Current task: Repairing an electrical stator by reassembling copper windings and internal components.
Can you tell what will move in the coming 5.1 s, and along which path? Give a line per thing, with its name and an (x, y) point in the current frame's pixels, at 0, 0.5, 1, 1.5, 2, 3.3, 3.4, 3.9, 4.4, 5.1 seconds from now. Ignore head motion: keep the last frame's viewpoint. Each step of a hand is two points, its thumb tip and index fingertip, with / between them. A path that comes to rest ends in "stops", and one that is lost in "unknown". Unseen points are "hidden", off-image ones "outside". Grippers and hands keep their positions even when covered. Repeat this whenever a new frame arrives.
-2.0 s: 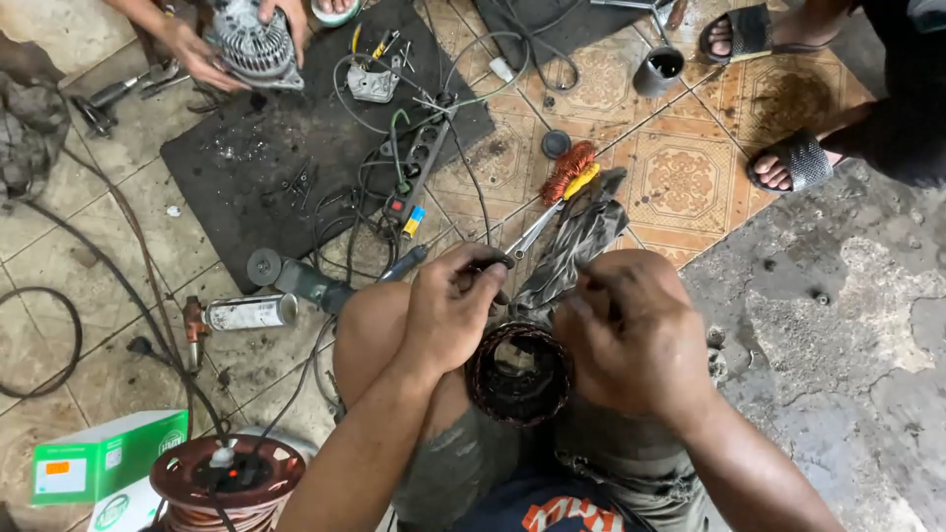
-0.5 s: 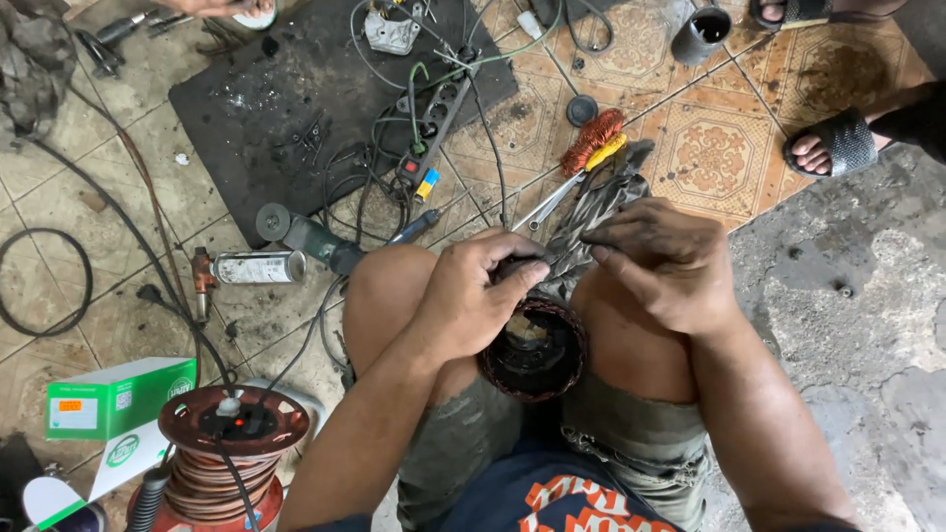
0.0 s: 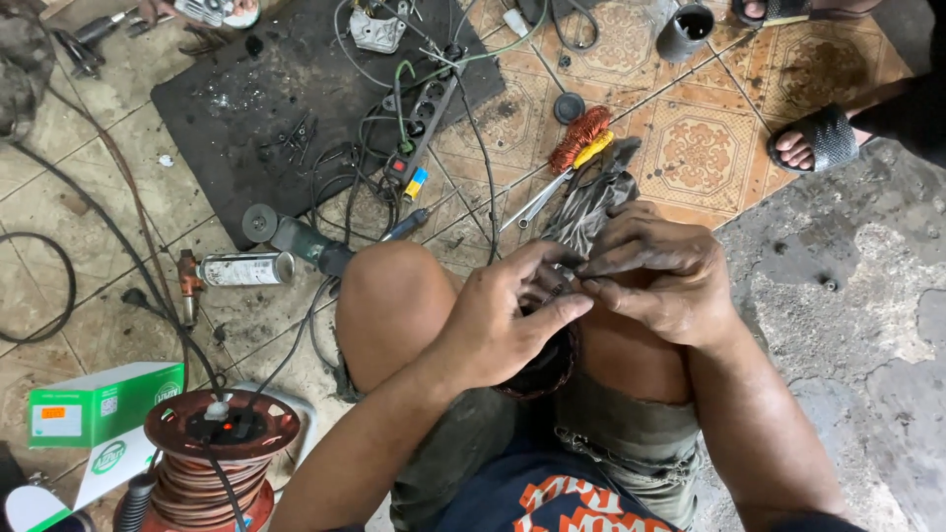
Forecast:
small dark brush holder: (553, 279) (546, 291) (563, 280) (539, 306) (539, 317) (530, 316) (530, 314) (533, 330) (532, 319) hidden
left hand: (581, 308)/(581, 268) (570, 286)/(573, 293) (558, 284)/(569, 300) (558, 307)/(554, 299) (545, 326)/(546, 320) (541, 323)/(546, 319) (547, 322)/(545, 309) (540, 333)/(540, 315) (535, 336)/(532, 315) (506, 336)/(496, 331)
right hand: (585, 291)/(597, 281) (585, 295)/(595, 282) (592, 293)/(598, 279) (581, 302)/(591, 292) (568, 318)/(578, 306) (573, 309)/(569, 300) (573, 306)/(569, 297) (573, 311)/(561, 298) (579, 267)/(575, 257) (575, 270)/(575, 245)

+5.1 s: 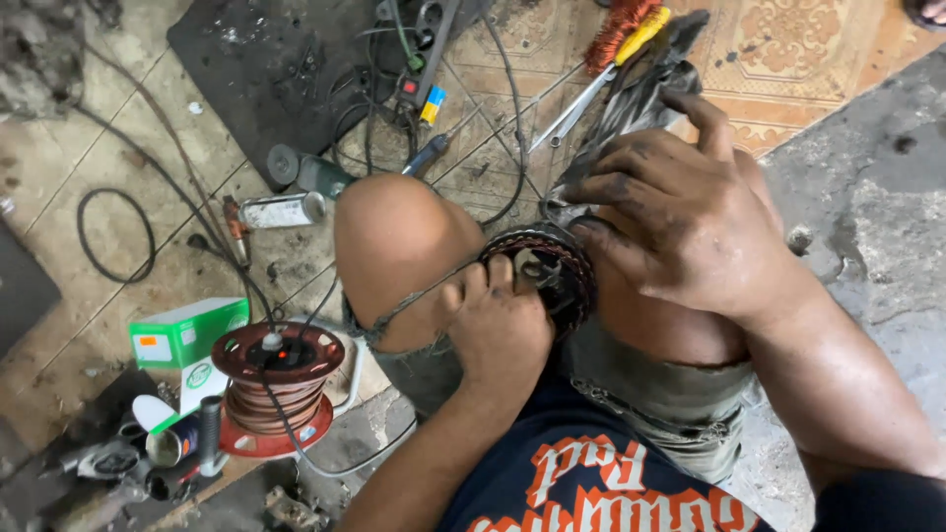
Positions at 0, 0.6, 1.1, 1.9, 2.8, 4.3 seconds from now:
left hand: (525, 290)/(516, 284) (521, 290)/(516, 292) (535, 300)/(522, 287) (532, 304)/(527, 284) (520, 300)/(525, 291) (540, 310)/(535, 295)
right hand: (581, 228)/(578, 199) (589, 227)/(589, 196) (577, 255)/(574, 236) (572, 271)/(546, 255) (558, 241)/(558, 242) (574, 225)/(572, 214)

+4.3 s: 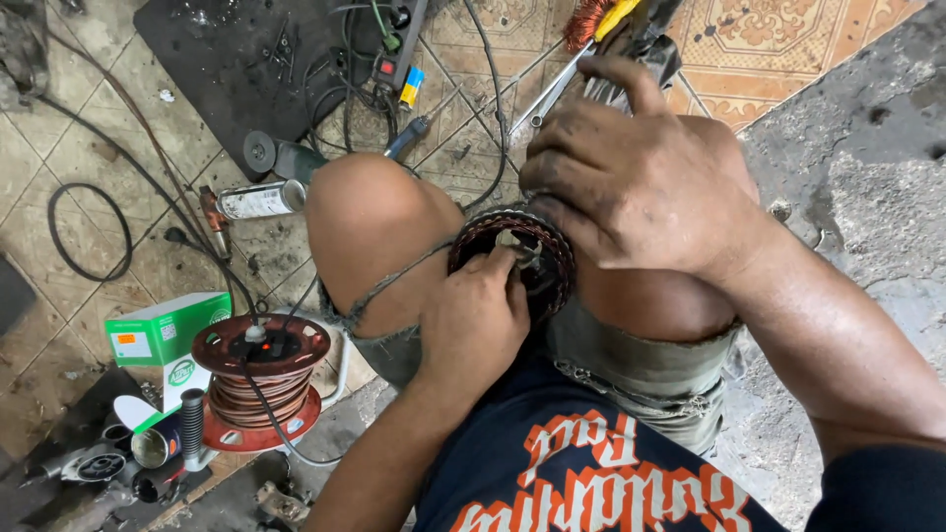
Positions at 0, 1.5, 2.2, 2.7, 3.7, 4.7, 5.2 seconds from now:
small dark brush holder: hidden (467, 260) (471, 257) (445, 246) (435, 246) (449, 271) (487, 265)
left hand: (512, 288)/(508, 274) (481, 269)/(482, 259) (485, 263)/(473, 247) (464, 255)/(456, 228) (448, 250)/(440, 235) (459, 285)/(458, 267) (512, 300)/(497, 232)
right hand: (537, 194)/(534, 182) (526, 233)/(513, 224) (524, 237)/(527, 226) (551, 185)/(548, 185) (533, 203)/(511, 215) (575, 236)/(574, 231) (576, 262)/(567, 245)

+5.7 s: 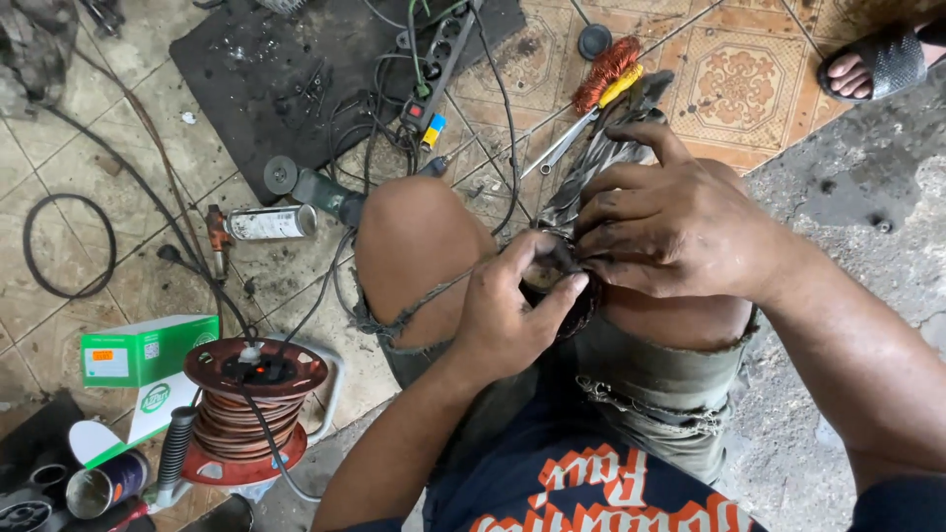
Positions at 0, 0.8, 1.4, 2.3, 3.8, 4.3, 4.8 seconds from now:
alternator stator with copper windings: (559, 290) (559, 290) (559, 290) (559, 290) (524, 288) (533, 299) (541, 352)
left hand: (577, 284)/(565, 258) (548, 305)/(541, 289) (544, 290)/(540, 275) (511, 306)/(508, 315) (528, 295)/(517, 296) (521, 297)/(526, 312) (526, 345)/(521, 352)
right hand: (599, 272)/(585, 256) (603, 251)/(612, 234) (588, 247)/(599, 232) (590, 243)/(598, 228) (587, 321)/(569, 271) (577, 332)/(570, 323) (573, 414)/(556, 368)

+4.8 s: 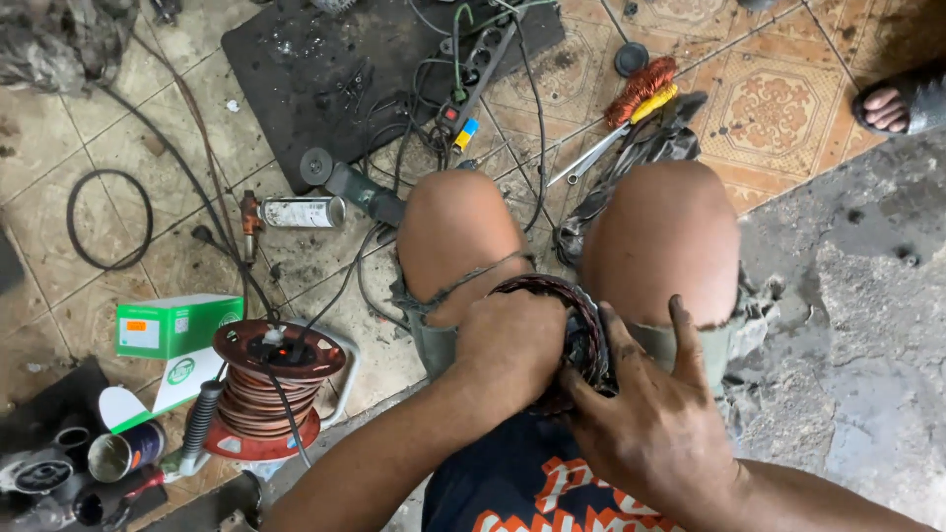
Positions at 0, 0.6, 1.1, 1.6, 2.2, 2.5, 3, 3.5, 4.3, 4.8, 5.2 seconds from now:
alternator stator with copper windings: (554, 340) (550, 345) (550, 338) (551, 336) (554, 338) (555, 337) (554, 337) (551, 338) (545, 342) (527, 363) (518, 374)
left hand: (540, 332)/(535, 338) (545, 335)/(538, 336) (528, 342)/(529, 331) (535, 350)/(526, 354) (548, 338)/(537, 349) (548, 337)/(537, 348) (535, 347)/(527, 352) (537, 349)/(529, 353) (538, 346)/(532, 355) (522, 395)/(512, 392) (523, 404)/(526, 391)
right hand: (583, 404)/(568, 359) (565, 410)/(614, 355) (563, 416)/(622, 366) (560, 414)/(620, 361) (554, 408)/(617, 361) (554, 409)/(617, 358) (556, 408)/(620, 359) (554, 404)/(620, 359) (559, 417)/(614, 369) (574, 419)/(571, 421) (567, 444)/(555, 440)

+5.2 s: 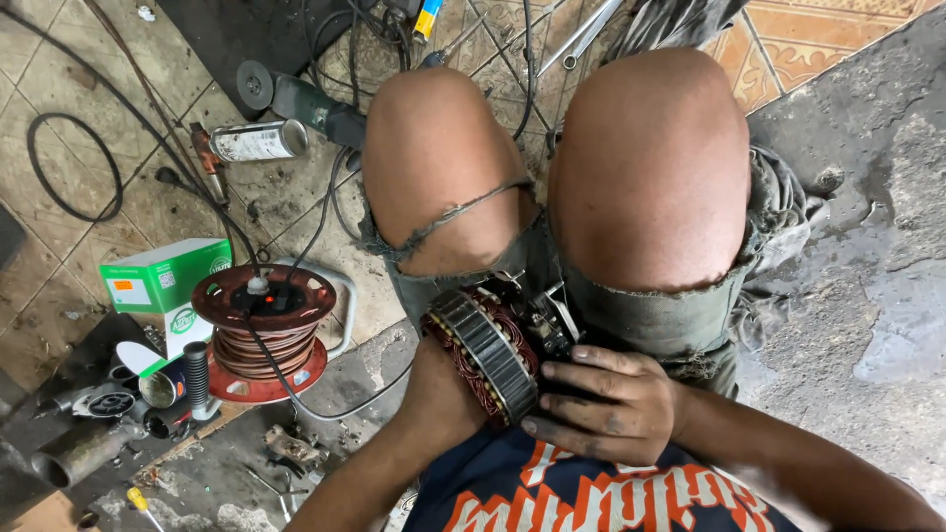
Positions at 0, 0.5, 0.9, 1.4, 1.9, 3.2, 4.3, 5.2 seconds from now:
alternator stator with copper windings: (495, 349) (493, 354) (489, 355) (486, 352) (487, 350) (488, 349) (492, 359) (513, 304)
left hand: (506, 376)/(510, 360) (499, 372)/(503, 359) (497, 369)/(499, 357) (496, 369)/(499, 358) (495, 367)/(496, 356) (493, 357)/(494, 352) (513, 356)/(515, 354) (459, 314)/(459, 275)
right hand: (544, 425)/(530, 423) (546, 401)/(578, 342) (533, 403)/(560, 336) (529, 403)/(556, 334) (527, 406)/(558, 336) (524, 408)/(555, 336) (554, 394)/(541, 389) (587, 249)/(587, 238)

